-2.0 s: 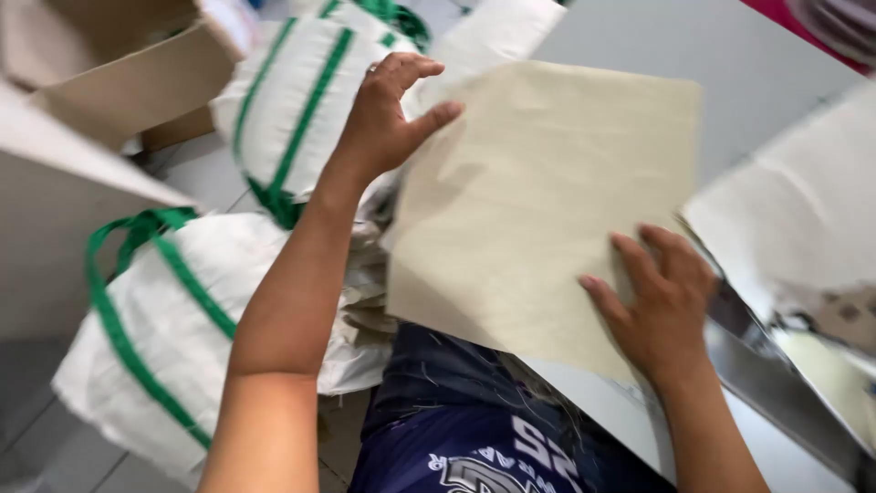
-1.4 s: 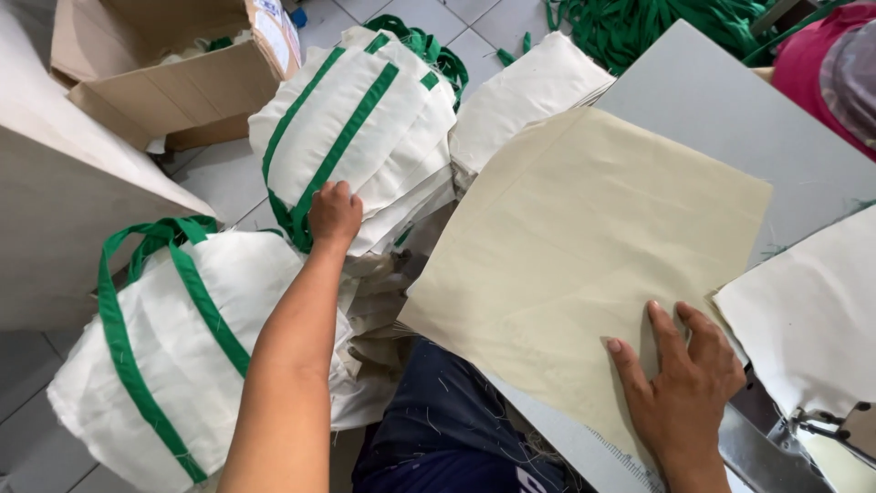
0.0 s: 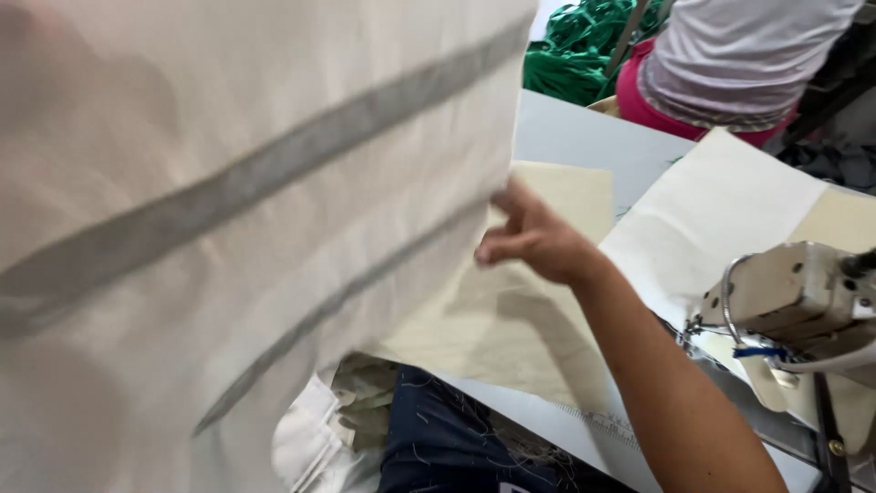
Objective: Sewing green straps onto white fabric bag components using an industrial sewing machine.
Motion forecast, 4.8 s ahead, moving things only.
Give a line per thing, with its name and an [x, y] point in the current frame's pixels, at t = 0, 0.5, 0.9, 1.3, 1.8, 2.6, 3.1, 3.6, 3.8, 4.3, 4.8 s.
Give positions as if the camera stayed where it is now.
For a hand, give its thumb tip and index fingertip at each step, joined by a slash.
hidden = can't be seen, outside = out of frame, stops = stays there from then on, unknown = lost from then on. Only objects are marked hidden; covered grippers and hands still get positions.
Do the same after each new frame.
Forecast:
white bag panel with green strap: [274, 205] [506, 158] [484, 276] [485, 262] [447, 298] [469, 284] [465, 282] [470, 281] [474, 285] [473, 278] [479, 275]
beige lining fabric sheet: [527, 294] [527, 294] [527, 294] [495, 258] [468, 297] [479, 291] [476, 289] [473, 287] [477, 291] hidden hidden
right hand: [478, 260]/[481, 163] [725, 289]/[716, 242] [567, 394]/[563, 371] [506, 401]/[493, 390] [583, 348]/[595, 322] [575, 332]/[602, 327] [568, 317]/[591, 317] [599, 326]/[605, 347] [603, 328]/[609, 347] [602, 339]/[604, 327] [603, 345]/[601, 332]

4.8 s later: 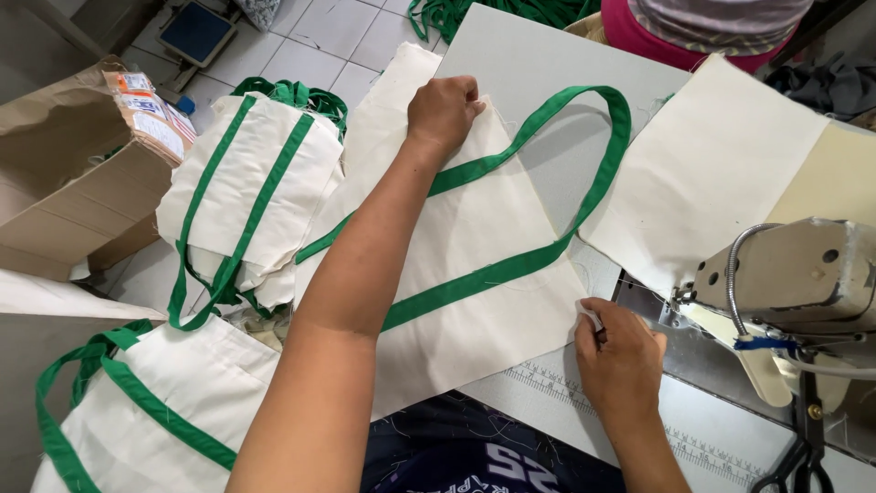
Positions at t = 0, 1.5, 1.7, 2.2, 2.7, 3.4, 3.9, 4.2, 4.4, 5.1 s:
white bag panel with green strap: [445, 253] [445, 311] [434, 300] [439, 298] [424, 288] [455, 234] [437, 249] [408, 305] [409, 299] [476, 324]
left hand: [480, 104]/[471, 107] [435, 184]/[419, 143] [336, 217]/[340, 240] [318, 241]/[299, 251] [318, 233]/[313, 251] [307, 274]/[289, 275] [282, 301]/[256, 314] [445, 256]/[455, 234] [538, 266]/[558, 229] [614, 391]/[646, 337]
right hand: [584, 323]/[581, 308] [536, 361]/[557, 328] [531, 340]/[550, 302] [533, 333]/[558, 299] [527, 334]/[545, 295] [538, 275]/[567, 245] [526, 293]/[546, 258] [490, 347]/[510, 311] [510, 362]/[523, 320] [656, 374]/[652, 351]

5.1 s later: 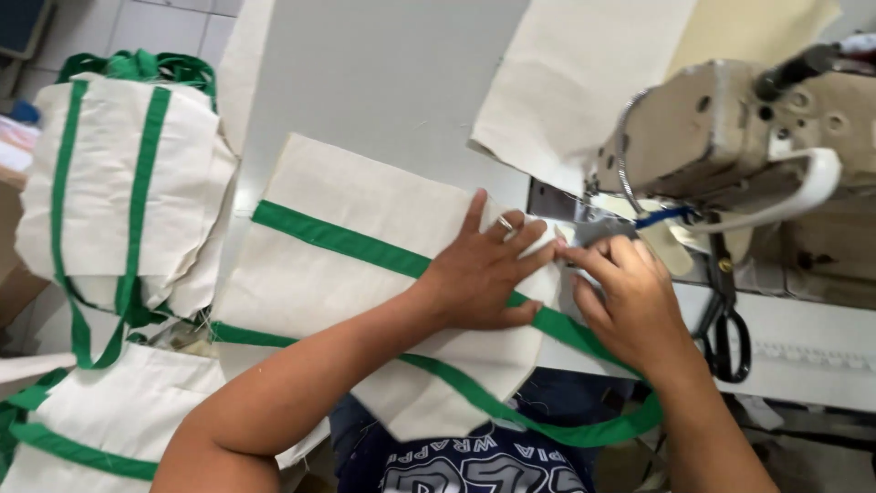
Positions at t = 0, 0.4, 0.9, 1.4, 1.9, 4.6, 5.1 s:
white bag panel with green strap: [383, 281] [389, 280] [398, 276] [396, 277] [418, 264] [458, 263] [417, 275]
sewn white and beige bag panel: [630, 75] [630, 75] [630, 75] [630, 75] [580, 84] outside [128, 420]
black tailor scissors: [724, 301] [724, 301] [724, 301] [724, 301] [724, 254] hidden [749, 278]
left hand: [534, 308]/[555, 246] [553, 294]/[566, 228] [563, 278]/[572, 210] [565, 259]/[573, 189] [563, 164]/[565, 151] outside [517, 309]/[519, 279]
right hand: [570, 280]/[562, 258] [606, 250]/[590, 227] [603, 240]/[587, 223] [617, 254]/[592, 236] [699, 246]/[727, 233] unknown

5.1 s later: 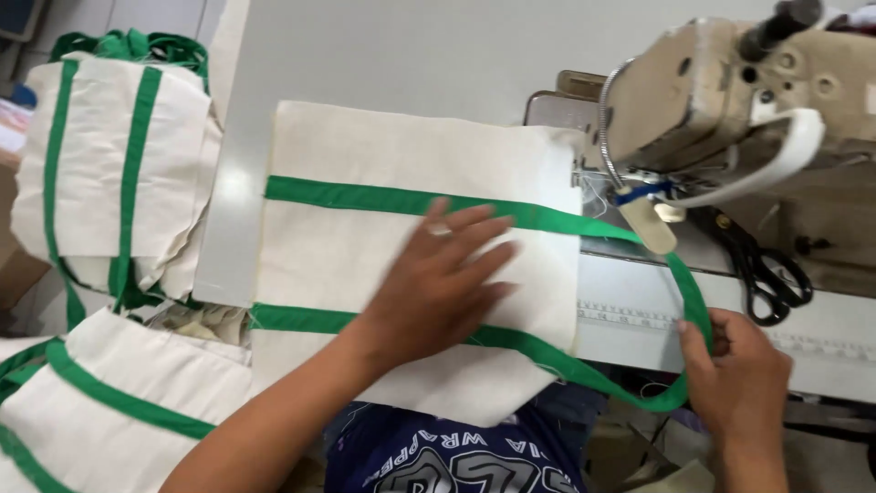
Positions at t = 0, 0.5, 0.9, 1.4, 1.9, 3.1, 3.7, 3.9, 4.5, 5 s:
white bag panel with green strap: [418, 260] [409, 248] [410, 257] [412, 256] [411, 256] [415, 252] [407, 246] [403, 232] [402, 224] [407, 229]
left hand: [509, 288]/[511, 257] [533, 306]/[544, 225] [534, 300]/[546, 221] [531, 300]/[542, 216] [531, 301]/[542, 218] [531, 301]/[542, 217] [531, 295]/[544, 216] [534, 279]/[548, 200] [420, 214]/[450, 181] [355, 247]/[390, 240]
right hand: [685, 327]/[697, 322] [579, 190]/[602, 176] [582, 202]/[583, 197] [647, 185]/[660, 178] [585, 191]/[591, 196] [617, 173]/[618, 169] [572, 238]/[573, 212] [566, 246]/[575, 202] [548, 299]/[565, 244] [619, 272]/[630, 254]

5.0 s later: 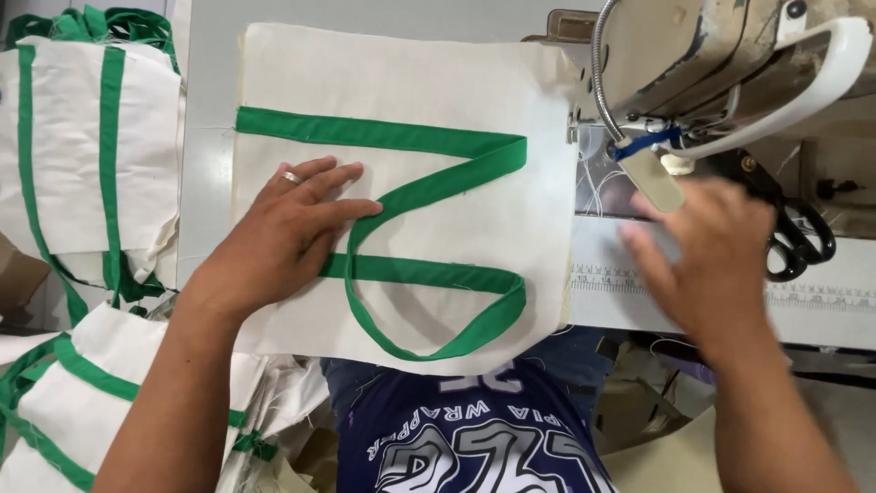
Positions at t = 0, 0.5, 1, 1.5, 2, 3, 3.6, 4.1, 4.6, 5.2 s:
white bag panel with green strap: [404, 199] [402, 196] [401, 206] [397, 189] [400, 154] [401, 109] [400, 76] [398, 66] [398, 55] [379, 77]
left hand: [339, 223]/[376, 212] [390, 278]/[390, 217] [418, 259]/[402, 216] [536, 318]/[551, 272] [540, 277]/[559, 208] [542, 252]/[551, 188] [548, 203]/[555, 139] [550, 182]/[563, 110] [557, 138]/[564, 68] [575, 126]/[547, 66]
right hand: [627, 231]/[639, 210] [526, 346]/[521, 323] [536, 350]/[520, 337] [524, 345]/[510, 345] [577, 365]/[570, 365] [574, 247]/[589, 176] [675, 162]/[708, 165] [601, 192]/[571, 181] [627, 161]/[606, 159] [623, 166]/[608, 162]

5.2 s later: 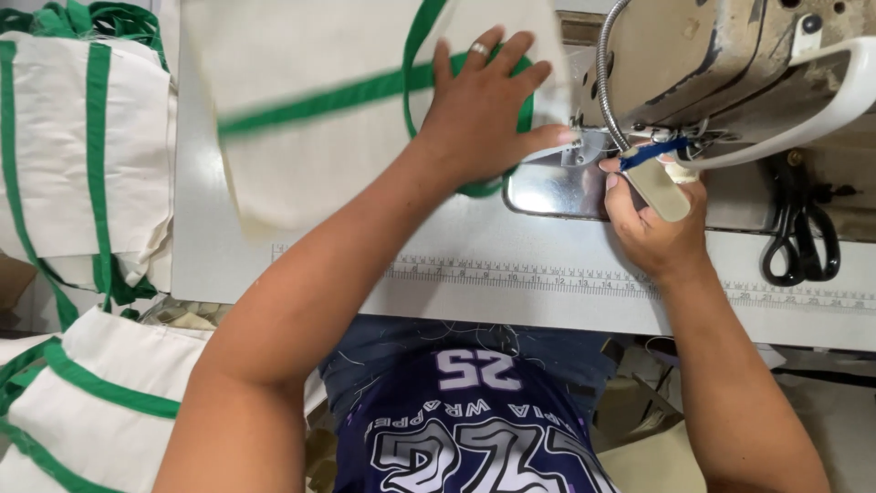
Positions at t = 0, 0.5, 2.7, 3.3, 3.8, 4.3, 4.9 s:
white bag panel with green strap: [376, 82] [380, 233] [389, 266] [348, 319] [392, 250] [419, 253] [402, 252]
black tailor scissors: [797, 219] [797, 219] hidden [359, 243] [625, 249] [790, 253] [790, 253]
left hand: [574, 133]/[546, 71] [496, 242]/[498, 152] [232, 148]/[207, 173] [127, 174]/[143, 177] [452, 317]/[464, 239] [284, 115]/[285, 123] [524, 311]/[550, 223]
right hand: [622, 172]/[607, 168] [561, 222]/[563, 188] [751, 147]/[743, 130] [276, 202]/[316, 179] [658, 243]/[657, 217] [566, 358]/[569, 343] [532, 351]/[528, 359]

